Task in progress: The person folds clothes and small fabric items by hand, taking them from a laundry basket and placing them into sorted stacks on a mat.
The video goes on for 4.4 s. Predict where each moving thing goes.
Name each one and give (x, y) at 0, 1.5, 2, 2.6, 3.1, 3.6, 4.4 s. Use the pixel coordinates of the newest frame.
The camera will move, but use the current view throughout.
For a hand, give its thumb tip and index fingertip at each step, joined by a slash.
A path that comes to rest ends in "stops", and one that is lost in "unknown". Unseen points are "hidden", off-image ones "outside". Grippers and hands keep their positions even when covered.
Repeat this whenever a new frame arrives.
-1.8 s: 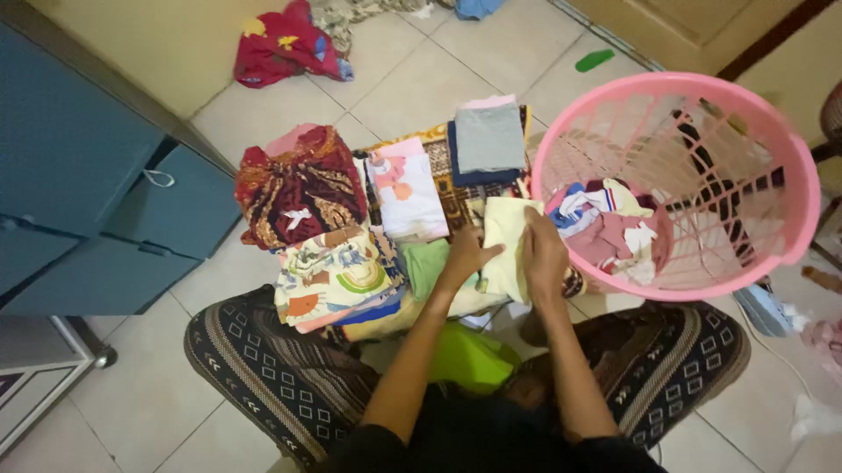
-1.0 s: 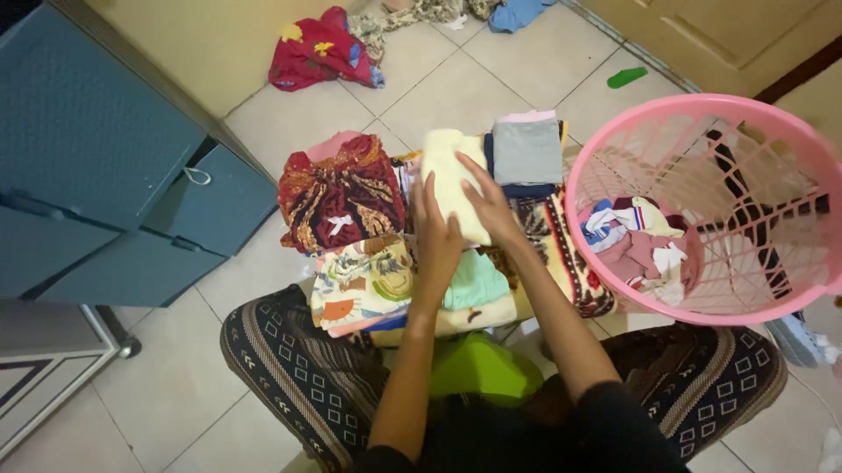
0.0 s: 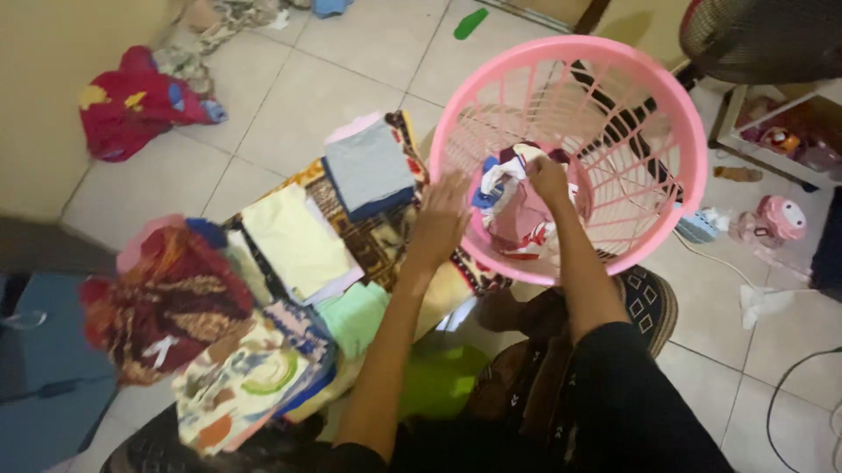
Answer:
pink cartoon T-shirt: (524, 214) (470, 205) (425, 297) (399, 270) (404, 239) (411, 235) (454, 223)
small white cloth: hidden (468, 152) (405, 265) hidden hidden hidden hidden
left hand: (467, 205)/(457, 177) (464, 206)/(480, 206) (442, 256)/(453, 250) (382, 263)/(385, 246) (425, 232)/(425, 221) (394, 240)/(398, 231) (559, 345)/(533, 348)
right hand: (525, 160)/(527, 162) (490, 228)/(485, 233) (434, 258)/(423, 241) (458, 207)/(444, 217) (446, 223)/(431, 208) (446, 220)/(455, 190) (454, 253)/(447, 240)

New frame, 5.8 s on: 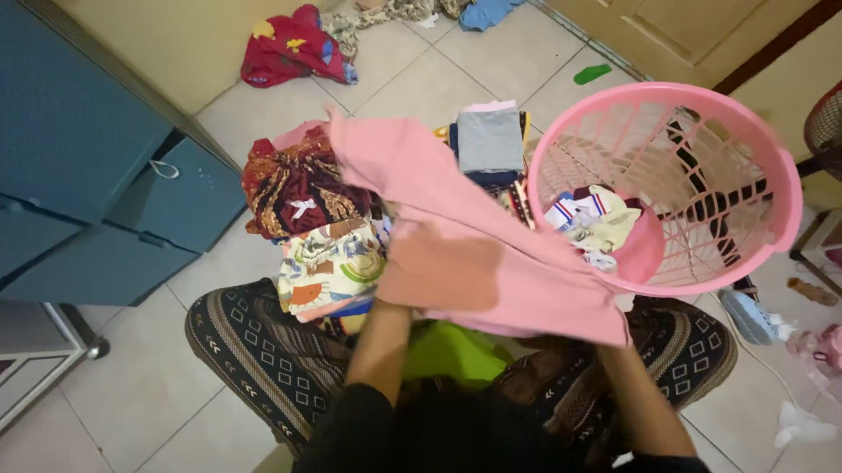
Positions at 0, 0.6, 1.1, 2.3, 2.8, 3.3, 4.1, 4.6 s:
pink cartoon T-shirt: (467, 243) (560, 218) (540, 218) (508, 218) (548, 158) (548, 135) (519, 227) (485, 223)
left hand: (464, 202)/(472, 201) (415, 184)/(413, 184) (405, 146)/(365, 99) (432, 197)/(431, 192) (430, 118)/(440, 126) (393, 87)/(391, 37) (597, 123)/(622, 98) (427, 216)/(423, 189)
right hand: (553, 279)/(541, 259) (708, 204)/(697, 194) (760, 175)/(758, 179) (593, 250)/(581, 240) (693, 158)/(660, 135) (699, 151)/(712, 135) (626, 314)/(621, 306) (522, 193)/(527, 194)

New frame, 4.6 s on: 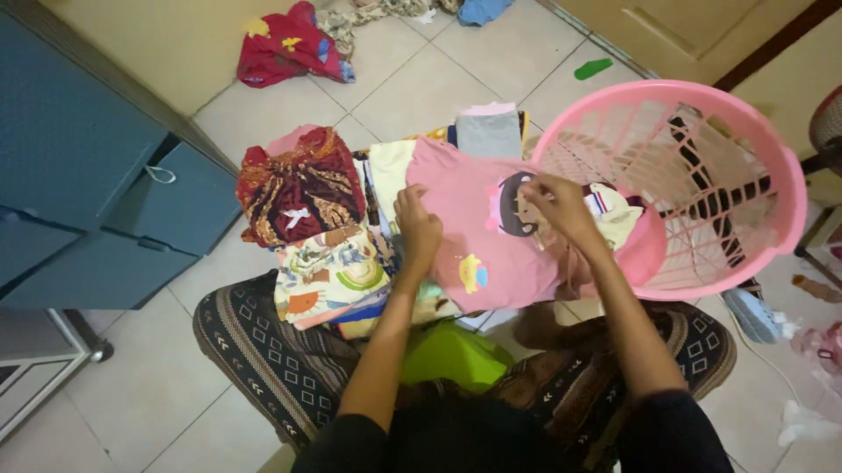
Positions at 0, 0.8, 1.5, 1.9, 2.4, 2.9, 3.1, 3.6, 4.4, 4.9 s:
pink cartoon T-shirt: (487, 223) (474, 226) (481, 225) (502, 219) (501, 219) (500, 220) (498, 223) (486, 234) (474, 232) (507, 232)
left hand: (427, 216)/(424, 189) (418, 207)/(406, 205) (420, 189)/(425, 199) (456, 180)/(444, 158) (455, 220)/(453, 204) (442, 214)/(441, 201) (427, 219)/(428, 208) (425, 201)/(408, 194) (385, 191)/(394, 171) (396, 185)/(396, 166)
right hand: (524, 193)/(529, 194) (428, 143)/(435, 131) (448, 189)/(451, 173) (470, 258)/(462, 231) (494, 245)/(498, 220) (476, 284)/(483, 260) (478, 284)/(478, 275) (562, 201)/(568, 213) (539, 220)/(532, 223) (638, 194)/(651, 181)

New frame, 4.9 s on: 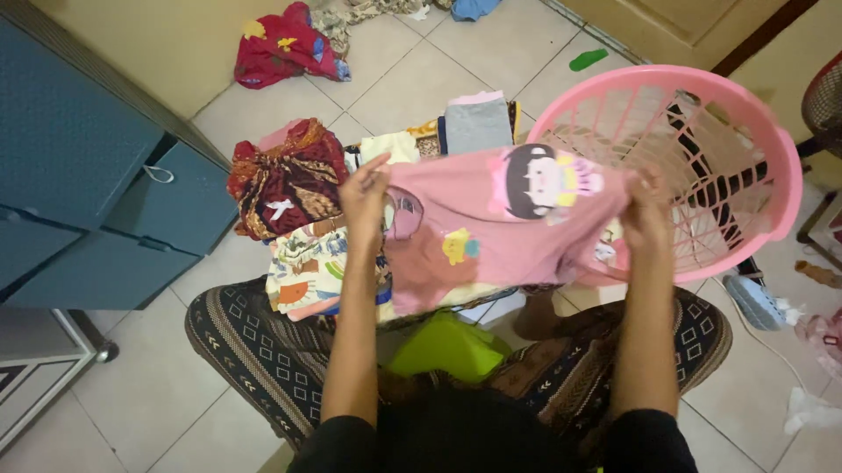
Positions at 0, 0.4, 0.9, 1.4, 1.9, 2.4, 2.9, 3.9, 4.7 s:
pink cartoon T-shirt: (500, 221) (530, 146) (476, 198) (470, 192) (472, 198) (487, 222) (495, 227) (501, 220) (452, 213)
left hand: (388, 176)/(387, 157) (351, 77)/(340, 52) (380, 227)/(387, 221) (406, 164)/(403, 147) (415, 141)/(417, 138) (406, 185)/(420, 185) (429, 208)/(439, 186) (453, 227)/(447, 197) (473, 209)/(491, 204)
right hand: (630, 180)/(644, 167) (726, 102)/(759, 70) (606, 261)/(608, 237) (575, 188)/(571, 173) (537, 170)/(541, 158) (579, 214)/(577, 204) (562, 222)/(565, 237) (585, 199)/(573, 204) (484, 212)/(486, 181)

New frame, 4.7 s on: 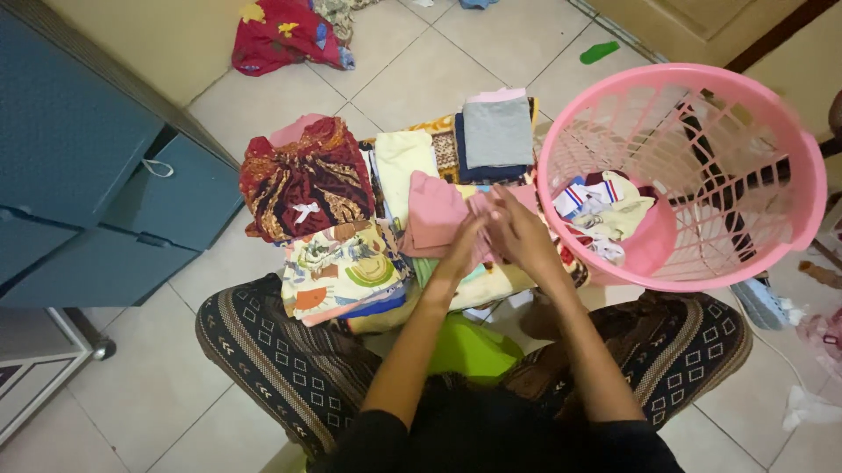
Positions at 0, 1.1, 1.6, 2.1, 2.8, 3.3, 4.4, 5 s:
pink cartoon T-shirt: (460, 217) (482, 222) (468, 217) (456, 221) (467, 212) (305, 165) (301, 183) (291, 186)
left hand: (480, 213)/(499, 207) (503, 232)/(472, 188) (500, 234)/(494, 200) (433, 220)/(463, 213) (445, 258)/(430, 215) (212, 185)/(212, 152) (264, 215)/(255, 199) (256, 222)/(243, 173)
right hand: (495, 218)/(497, 185) (524, 260)/(525, 243) (516, 246)/(533, 218) (461, 244)/(463, 202) (498, 221)/(479, 214) (297, 209)/(273, 164) (299, 185)/(296, 162) (275, 151)/(266, 144)

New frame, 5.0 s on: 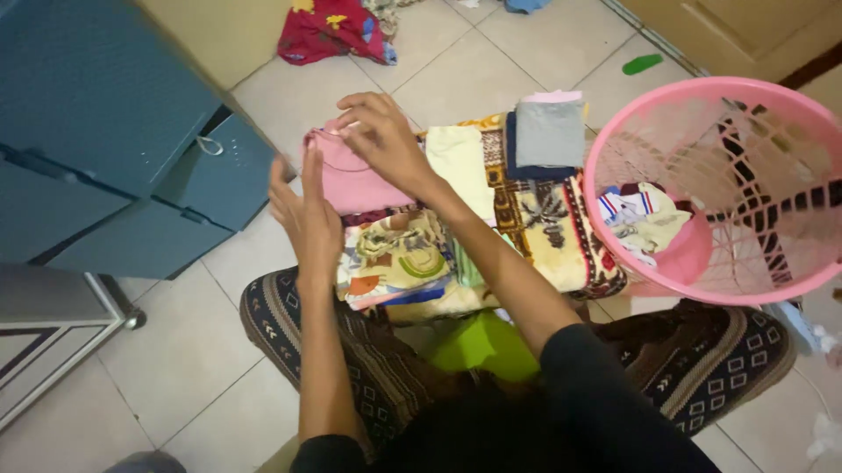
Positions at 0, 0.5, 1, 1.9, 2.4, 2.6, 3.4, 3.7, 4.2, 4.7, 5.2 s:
pale yellow small garment with patch: (655, 221) (655, 221) (653, 225) (688, 176) (544, 246) (542, 206) (559, 221) (508, 227) (535, 218) (539, 211) (582, 234)
left hand: (319, 203)/(315, 154) (542, 186)/(551, 160) (586, 226)/(595, 214) (599, 224)/(607, 203) (533, 207)/(544, 196) (505, 192)/(523, 165) (511, 198)/(522, 195) (487, 177)/(494, 169) (523, 171)/(525, 170) (514, 159)/(515, 162) (642, 277)/(648, 280)
right hand: (347, 135)/(340, 127) (623, 163)/(622, 159) (634, 251)/(631, 245) (779, 138)/(755, 159) (584, 223)/(577, 195) (554, 235)/(573, 187) (583, 211)/(578, 204) (622, 200)/(636, 183) (608, 199)/(612, 193) (559, 221)/(557, 211) (562, 236)/(550, 211)

